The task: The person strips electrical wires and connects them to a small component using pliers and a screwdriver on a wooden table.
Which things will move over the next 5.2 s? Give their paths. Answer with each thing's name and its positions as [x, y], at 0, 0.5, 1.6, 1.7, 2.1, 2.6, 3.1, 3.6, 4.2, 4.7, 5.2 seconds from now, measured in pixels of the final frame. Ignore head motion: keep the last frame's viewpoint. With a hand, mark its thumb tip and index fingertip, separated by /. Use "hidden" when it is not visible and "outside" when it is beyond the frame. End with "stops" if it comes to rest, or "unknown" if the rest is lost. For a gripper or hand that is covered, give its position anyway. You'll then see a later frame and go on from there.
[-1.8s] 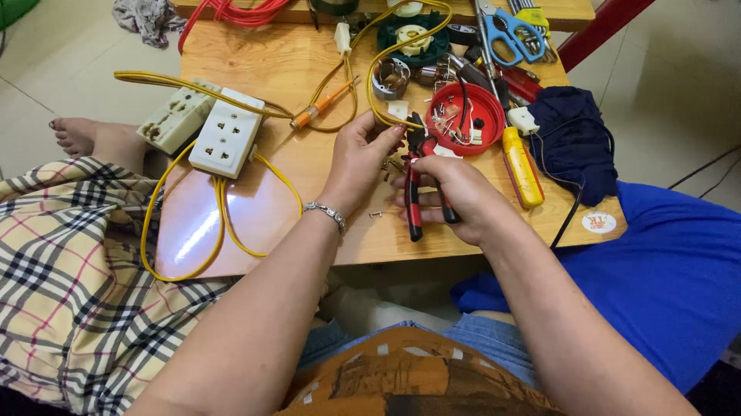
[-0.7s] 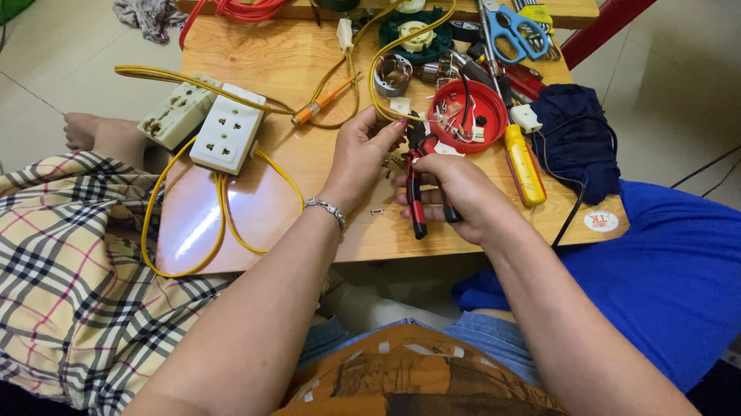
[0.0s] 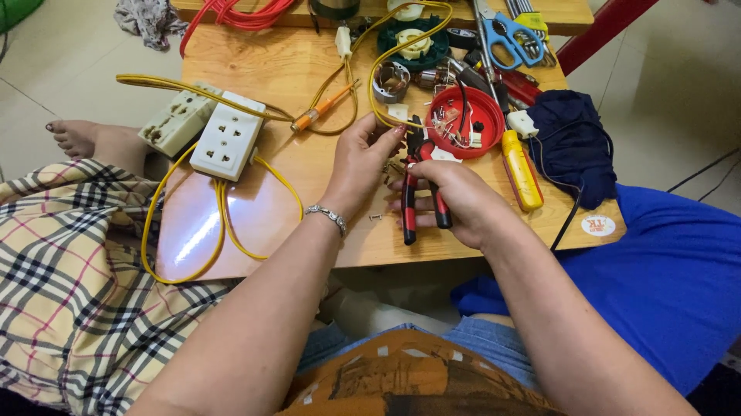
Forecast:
red and black pliers: [417, 164] [420, 163] [413, 162] [411, 161] [411, 161] [410, 161] [416, 165] [422, 146] [420, 160] stops
left hand: [402, 129]/[405, 128] [404, 129]/[404, 129] [399, 121]/[394, 135] [397, 118]/[393, 134] [397, 119]/[393, 133] [394, 118]/[392, 133] [404, 130]/[404, 134] [392, 116]/[394, 129] [400, 125]/[399, 135] stops

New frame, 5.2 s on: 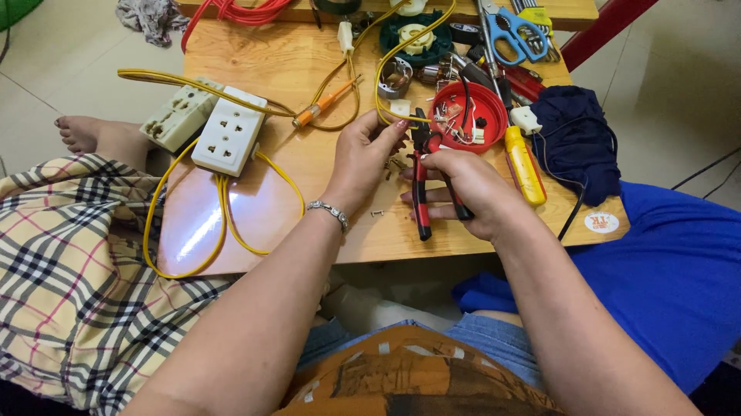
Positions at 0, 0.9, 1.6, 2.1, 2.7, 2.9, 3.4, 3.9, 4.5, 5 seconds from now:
left hand: [406, 124]/[408, 128] [400, 121]/[403, 126] [397, 116]/[400, 122] [400, 117]/[401, 124] [402, 120]/[405, 125] [403, 123]/[405, 125] [401, 122]/[404, 120] [406, 123]/[402, 124] [399, 118]/[396, 130] [394, 112]/[390, 132]
right hand: [421, 159]/[415, 159] [417, 179]/[410, 170] [416, 168]/[411, 163] [415, 169]/[412, 165] [415, 171]/[410, 166] [418, 173]/[415, 169] [418, 169]/[415, 167] [412, 168]/[406, 165] [412, 163]/[406, 160] [404, 165]/[398, 158]

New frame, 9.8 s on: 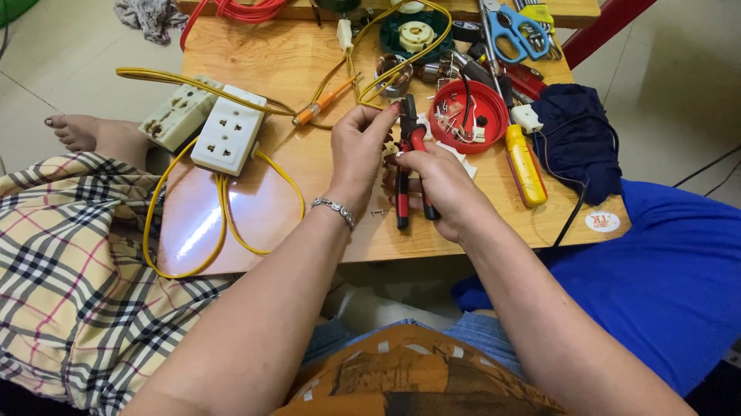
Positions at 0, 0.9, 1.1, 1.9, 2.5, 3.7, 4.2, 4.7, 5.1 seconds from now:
red and black pliers: [411, 148] [410, 150] [409, 148] [412, 150] [412, 151] [416, 153] [417, 157] [420, 160] [423, 171]
yellow electrical wire: [389, 70] [388, 71] [389, 71] [387, 60] [385, 56] [380, 58] [379, 57] [386, 55] [386, 56]
left hand: [397, 109]/[392, 124] [394, 107]/[389, 124] [393, 107]/[387, 122] [397, 117]/[396, 122] [397, 114]/[397, 117] [403, 116]/[401, 125] [402, 121]/[401, 122] [406, 126]/[405, 125] [380, 103]/[383, 119]
right hand: [396, 157]/[395, 149] [399, 160]/[396, 154] [397, 152]/[394, 146] [404, 154]/[400, 151] [404, 154]/[398, 153] [404, 154]/[401, 150] [407, 164]/[405, 161] [412, 162]/[408, 161] [424, 176]/[409, 172]

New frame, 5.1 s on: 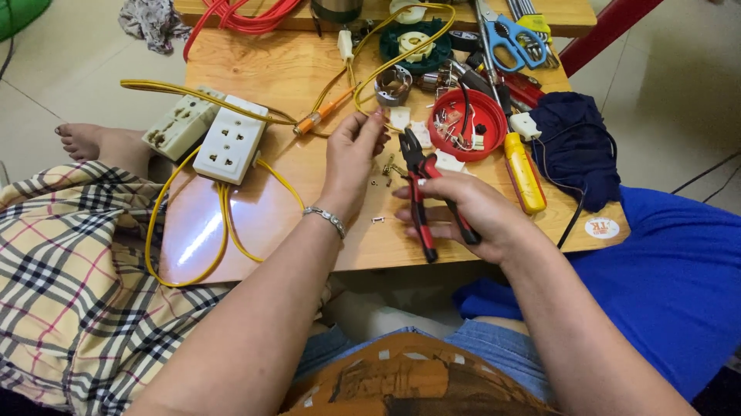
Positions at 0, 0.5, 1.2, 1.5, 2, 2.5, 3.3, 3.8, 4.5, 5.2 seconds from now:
red and black pliers: [423, 179] [405, 191] [403, 190] [401, 190] [396, 195] [411, 192] [427, 180] [429, 177] [415, 161] [421, 164]
yellow electrical wire: [384, 67] [388, 66] [390, 66] [389, 65] [387, 68] [389, 67] [393, 75] [394, 77] [391, 82] [395, 78]
left hand: [380, 112]/[383, 128] [355, 104]/[371, 126] [365, 104]/[381, 128] [360, 106]/[379, 123] [360, 111]/[377, 123] [371, 115]/[365, 107] [393, 135]/[390, 138] [387, 134]/[386, 130] [390, 131]/[389, 130] [394, 135]/[392, 131]
right hand: [424, 185]/[410, 180] [405, 200]/[390, 190] [403, 201]/[389, 193] [398, 201]/[387, 193] [388, 212]/[381, 205] [410, 203]/[397, 195] [428, 194]/[415, 186] [424, 185]/[418, 178] [410, 169]/[401, 161] [411, 182]/[403, 177]

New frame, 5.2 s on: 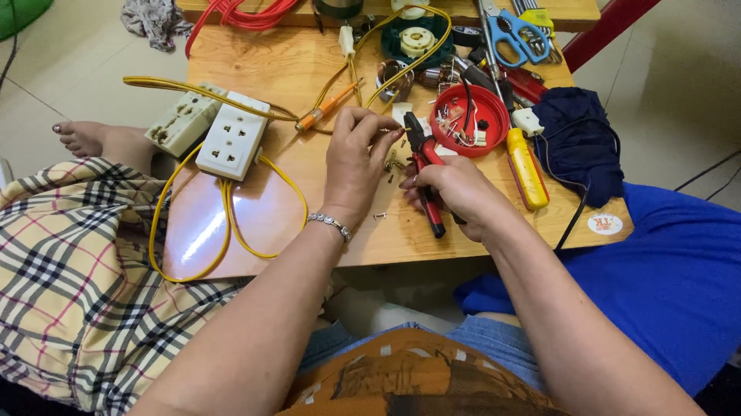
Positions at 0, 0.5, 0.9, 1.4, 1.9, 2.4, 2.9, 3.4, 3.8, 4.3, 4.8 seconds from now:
left hand: [398, 131]/[396, 127] [396, 132]/[396, 132] [395, 132]/[394, 134] [398, 133]/[396, 134] [404, 138]/[396, 138] [409, 139]/[399, 142] [395, 129]/[393, 138] [397, 136]/[400, 146] [397, 138]/[398, 151] [403, 133]/[404, 146] [408, 139]/[407, 143]
right hand: [414, 178]/[406, 174] [413, 183]/[406, 175] [412, 177]/[407, 174] [411, 176]/[408, 172] [418, 181]/[418, 181] [426, 184]/[423, 188] [407, 174]/[403, 174] [414, 181]/[410, 180] [411, 177]/[408, 174] [414, 178]/[408, 179] [427, 183]/[420, 182]

